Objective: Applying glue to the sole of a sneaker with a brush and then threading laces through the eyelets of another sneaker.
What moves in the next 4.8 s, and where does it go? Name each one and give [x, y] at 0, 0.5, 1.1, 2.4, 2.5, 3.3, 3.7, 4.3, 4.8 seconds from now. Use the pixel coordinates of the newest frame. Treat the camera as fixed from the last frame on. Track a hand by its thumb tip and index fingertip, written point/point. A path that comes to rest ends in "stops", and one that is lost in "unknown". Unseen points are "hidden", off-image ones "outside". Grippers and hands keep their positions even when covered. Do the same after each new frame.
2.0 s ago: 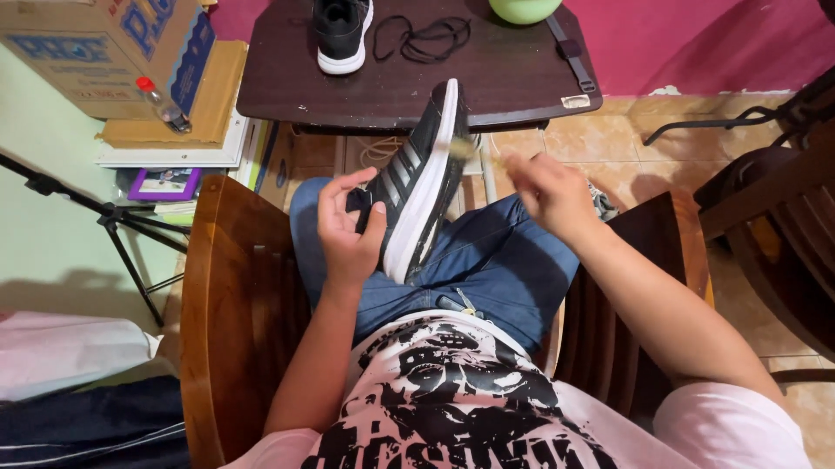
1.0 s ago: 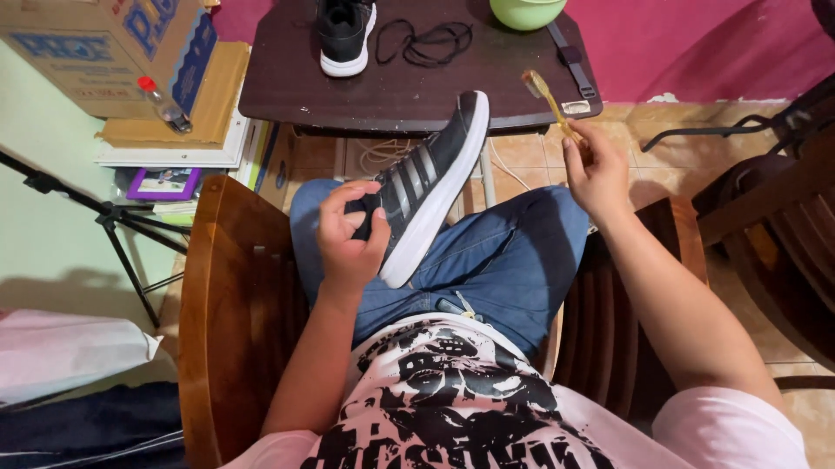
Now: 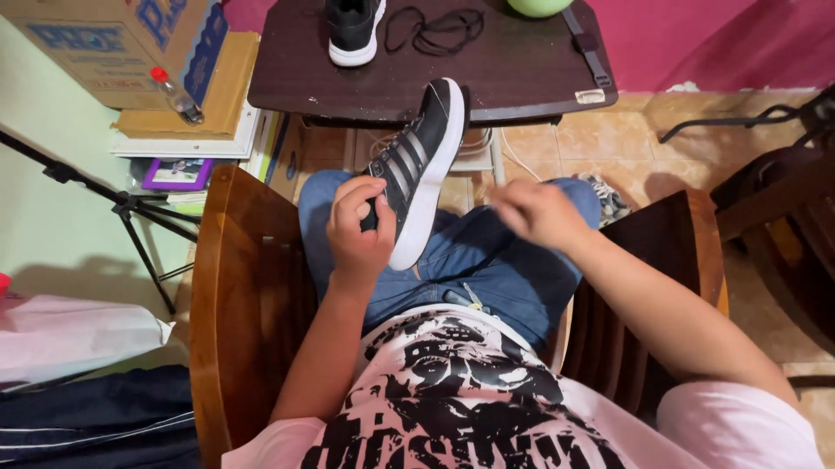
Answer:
black sneaker with white sole: [415, 175] [391, 159] [382, 46] [400, 21] [405, 26] [411, 39] [416, 39] [428, 57] [427, 78]
yellow toothbrush: [480, 195] [529, 140] [547, 93] [541, 32] stops
black shoelace: [436, 30] [436, 30] [436, 30] [436, 30] [436, 30] outside [435, 12] [441, 10] [441, 2]
left hand: [380, 194]/[380, 189] [369, 173]/[359, 160] [395, 75]/[413, 73] [437, 75]/[435, 63] [427, 83]/[421, 75] [433, 87]/[425, 82] [442, 91]/[433, 70] [428, 17]/[429, 6] [435, 50]/[436, 48]
right hand: [495, 204]/[489, 200] [549, 169]/[542, 144] [551, 122]/[551, 103] [509, 29]/outside [496, 34]/[501, 15] outside [460, 27]/[466, 14] [468, 40]/[471, 36] [458, 34]/[459, 25]

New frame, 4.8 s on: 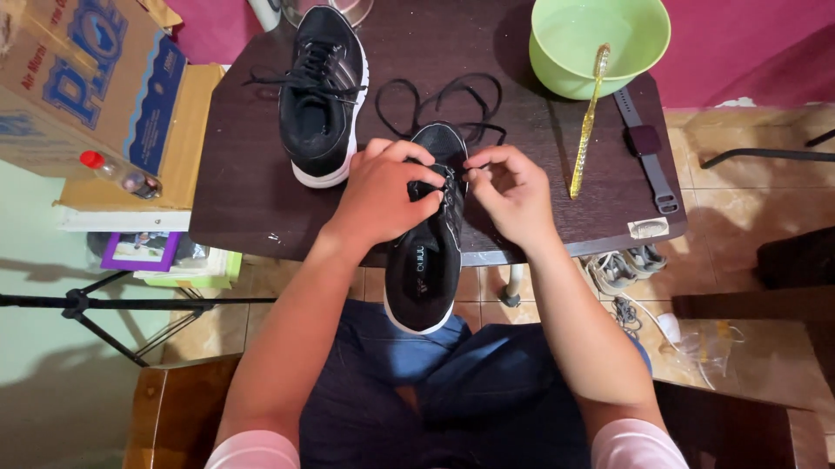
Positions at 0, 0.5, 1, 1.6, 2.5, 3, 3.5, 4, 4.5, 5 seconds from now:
left hand: [438, 198]/[439, 189] [441, 195]/[443, 186] [441, 194]/[444, 185] [444, 192]/[447, 185] [445, 192]/[446, 182] [445, 192]/[446, 185] [447, 192]/[447, 184] [444, 191]/[444, 184] [439, 189]/[433, 190] [422, 240]/[405, 242]
right hand: [472, 172]/[473, 161] [467, 173]/[471, 162] [464, 174]/[471, 164] [466, 174]/[471, 165] [472, 173]/[476, 167] [469, 172]/[474, 166] [467, 173]/[472, 168] [459, 185]/[467, 167] [422, 257]/[443, 201] [441, 261]/[439, 222]

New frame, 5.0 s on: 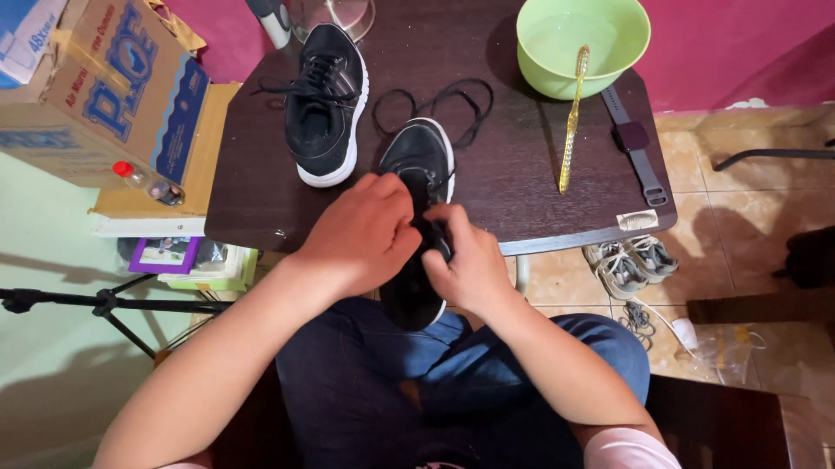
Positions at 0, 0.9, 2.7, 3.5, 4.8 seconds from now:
black sneaker with white sole: [417, 224] [443, 277] [433, 227] [444, 229] [430, 231]
black shoelace: [438, 104] [448, 113] [416, 241] [460, 129] [427, 128]
left hand: [410, 228]/[395, 230] [422, 146]/[418, 155] outside [437, 109]/[429, 100] [418, 163]/[418, 153]
right hand: [431, 250]/[429, 214] [476, 282]/[455, 250] [462, 221]/[451, 191] [471, 232]/[458, 201] [455, 196]/[446, 182]

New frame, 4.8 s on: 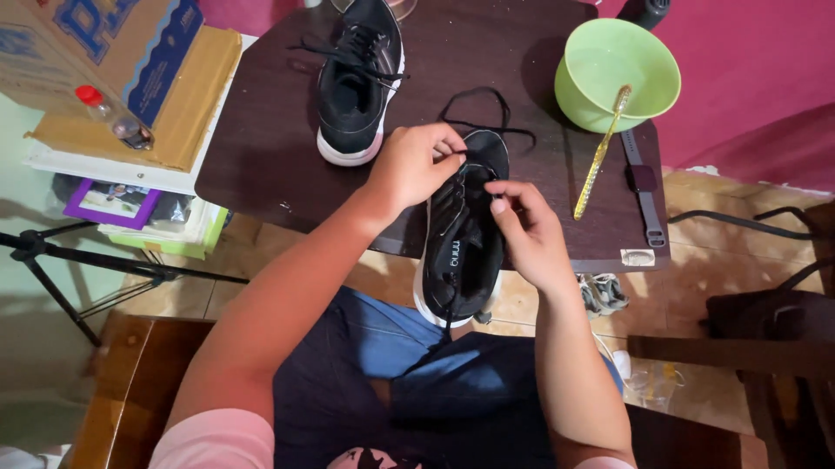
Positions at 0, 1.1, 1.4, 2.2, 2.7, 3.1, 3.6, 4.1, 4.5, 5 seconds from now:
black sneaker with white sole: [463, 232] [466, 233] [463, 236] [474, 254] [469, 244] [472, 231] [464, 225] [456, 224] [449, 208] [457, 214]
black shoelace: [478, 126] [472, 126] [465, 125] [459, 133] [446, 150] [446, 217] [531, 249] [515, 301] [486, 282] [495, 261]
left hand: [460, 159]/[461, 150] [454, 165]/[452, 160] [454, 165]/[448, 159] [486, 234]/[455, 164] [477, 230]/[432, 191] [491, 240]/[445, 195] [478, 219]/[424, 170] [462, 204]/[424, 152] [448, 192]/[408, 157] [465, 349]/[454, 318]
right hand: [498, 200]/[489, 185] [466, 179]/[468, 167] [463, 179]/[467, 167] [459, 181]/[469, 180] [505, 191]/[502, 209] [496, 339]/[500, 349] [774, 426]/[729, 401] outside [570, 317]/[560, 319] [496, 321]/[491, 321]

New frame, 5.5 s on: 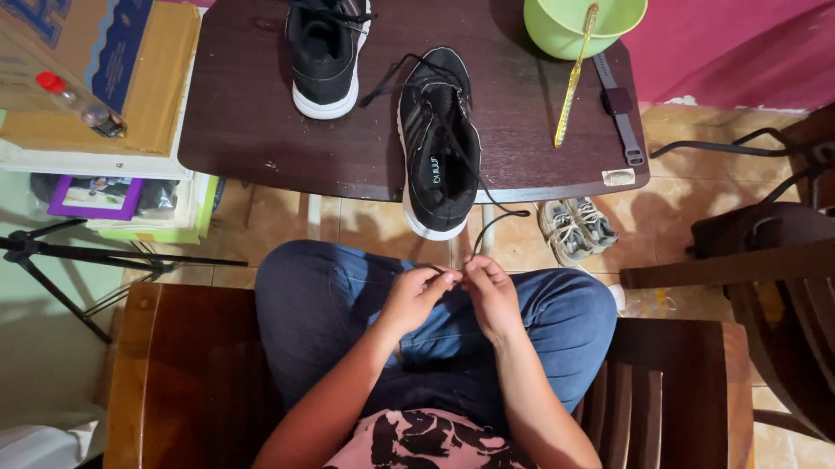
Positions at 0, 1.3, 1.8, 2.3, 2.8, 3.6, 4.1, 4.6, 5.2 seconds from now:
black sneaker with white sole: [438, 143] [438, 143] [443, 173] [462, 161] [433, 160] [414, 93] [405, 175] [432, 193] [347, 280]
black shoelace: [484, 193] [451, 310] [483, 388] [446, 418] outside [407, 453] outside outside outside
left hand: [454, 274]/[456, 276] [444, 304]/[428, 275] [452, 229]/[392, 220] [475, 204]/[430, 202] [449, 214]/[422, 217] [420, 278]/[341, 170] [438, 394]/[295, 271] [468, 407]/[334, 308] outside/[288, 363]
right hand: [468, 263]/[466, 263] [473, 396]/[465, 403] outside outside outside outside outside outside outside

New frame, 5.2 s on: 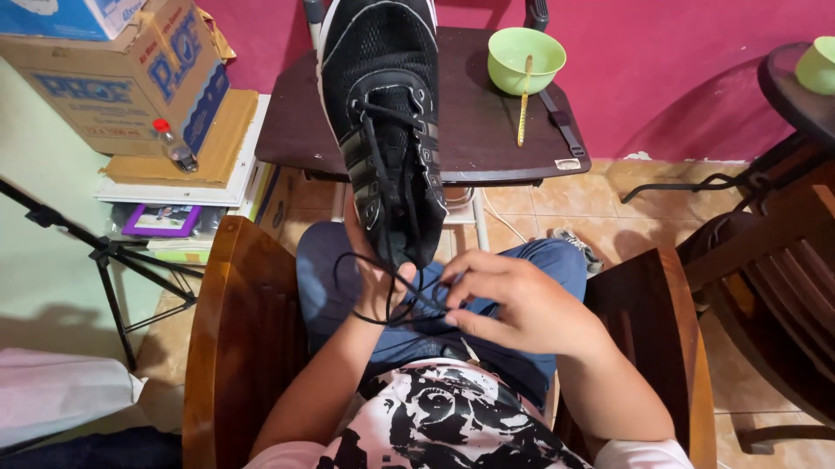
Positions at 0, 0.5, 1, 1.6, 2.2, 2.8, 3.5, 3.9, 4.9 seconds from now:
black sneaker with white sole: [386, 130] [402, 139] [444, 160] [461, 163] [465, 178] [444, 174] stops
black shoelace: [391, 287] [397, 291] [463, 202] [459, 225] [528, 155] [501, 138] [437, 204] [467, 159] [524, 146]
left hand: [417, 268]/[348, 188] [433, 282]/[360, 201] [465, 296]/[378, 216] [452, 286]/[389, 214] [454, 295]/[397, 228] [445, 294]/[386, 226] [448, 291]/[388, 222] [458, 290]/[391, 225] [443, 288]/[395, 226]
right hand: [448, 314]/[451, 309] [453, 325]/[456, 316] [490, 188]/[497, 173] [533, 143]/[533, 139] [537, 147]/[550, 145] [538, 151]/[543, 142] [498, 175]/[505, 183] [491, 177]/[499, 192] [586, 96]/[584, 107]

